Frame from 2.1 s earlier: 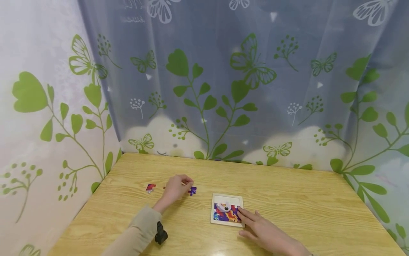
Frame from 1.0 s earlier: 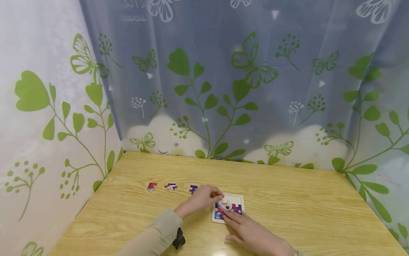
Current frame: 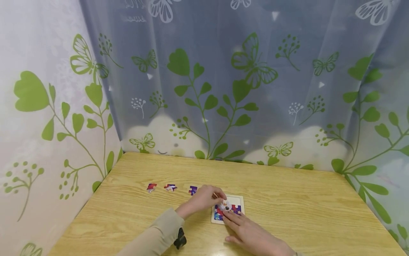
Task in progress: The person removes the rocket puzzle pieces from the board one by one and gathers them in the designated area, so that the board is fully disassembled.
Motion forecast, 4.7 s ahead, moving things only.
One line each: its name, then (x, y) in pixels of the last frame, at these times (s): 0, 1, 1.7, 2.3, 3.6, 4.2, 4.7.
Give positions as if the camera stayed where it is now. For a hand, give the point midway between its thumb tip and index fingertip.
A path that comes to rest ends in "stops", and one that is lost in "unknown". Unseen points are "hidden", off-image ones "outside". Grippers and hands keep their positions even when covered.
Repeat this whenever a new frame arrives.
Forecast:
purple and white puzzle piece: (220, 206) (220, 205) (208, 192) (180, 192) (147, 201) stops
left hand: (223, 197) (215, 199) (204, 186) (178, 184) (148, 195) (149, 195) (156, 180)

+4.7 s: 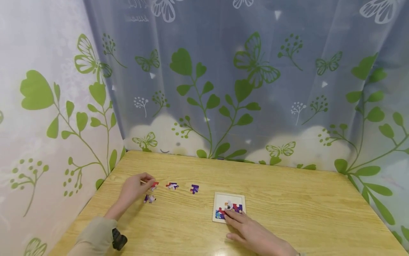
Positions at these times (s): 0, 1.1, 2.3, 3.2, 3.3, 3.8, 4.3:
white puzzle piece with rocket window: (229, 206) (229, 206) (229, 206) (229, 205) (229, 204) (223, 198) (208, 196)
left hand: (158, 179) (215, 182) (229, 194) (229, 196) (229, 196) (223, 188) (207, 187)
right hand: (224, 219) (234, 222) unknown

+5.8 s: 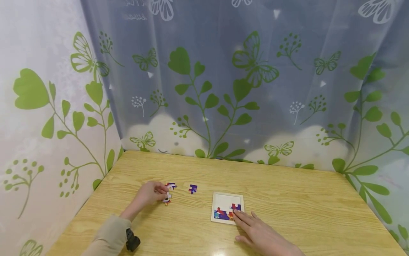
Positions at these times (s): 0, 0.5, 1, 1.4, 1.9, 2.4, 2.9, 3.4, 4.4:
left hand: (170, 191) (170, 192) (176, 177) (190, 175) (213, 181) (230, 193) (233, 198) stops

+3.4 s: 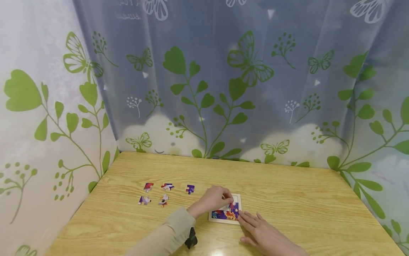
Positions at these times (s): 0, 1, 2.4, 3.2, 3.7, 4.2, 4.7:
red and purple puzzle piece: (234, 206) (233, 204) (191, 193) (187, 203) stops
left hand: (231, 198) (230, 197) (190, 187) (187, 197) (191, 189) (209, 191) (216, 201)

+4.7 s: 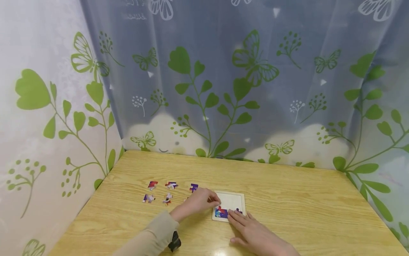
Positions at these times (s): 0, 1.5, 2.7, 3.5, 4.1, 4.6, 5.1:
blue and red corner puzzle piece: (219, 212) (219, 211) (215, 208) (185, 200) (158, 199) (140, 213) (142, 214)
left hand: (219, 201) (221, 200) (214, 198) (185, 190) (160, 190) (146, 203) (147, 206)

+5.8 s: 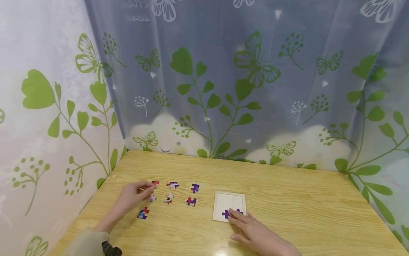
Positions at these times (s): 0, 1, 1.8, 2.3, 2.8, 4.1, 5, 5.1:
purple and orange puzzle piece: (227, 214) (227, 214) (230, 214) (229, 214) (231, 214) (199, 200) (167, 213) (167, 214)
left hand: (158, 185) (211, 190) (224, 209) (224, 211) (227, 205) (198, 191) (168, 203) (168, 204)
right hand: (227, 221) (237, 222) stops

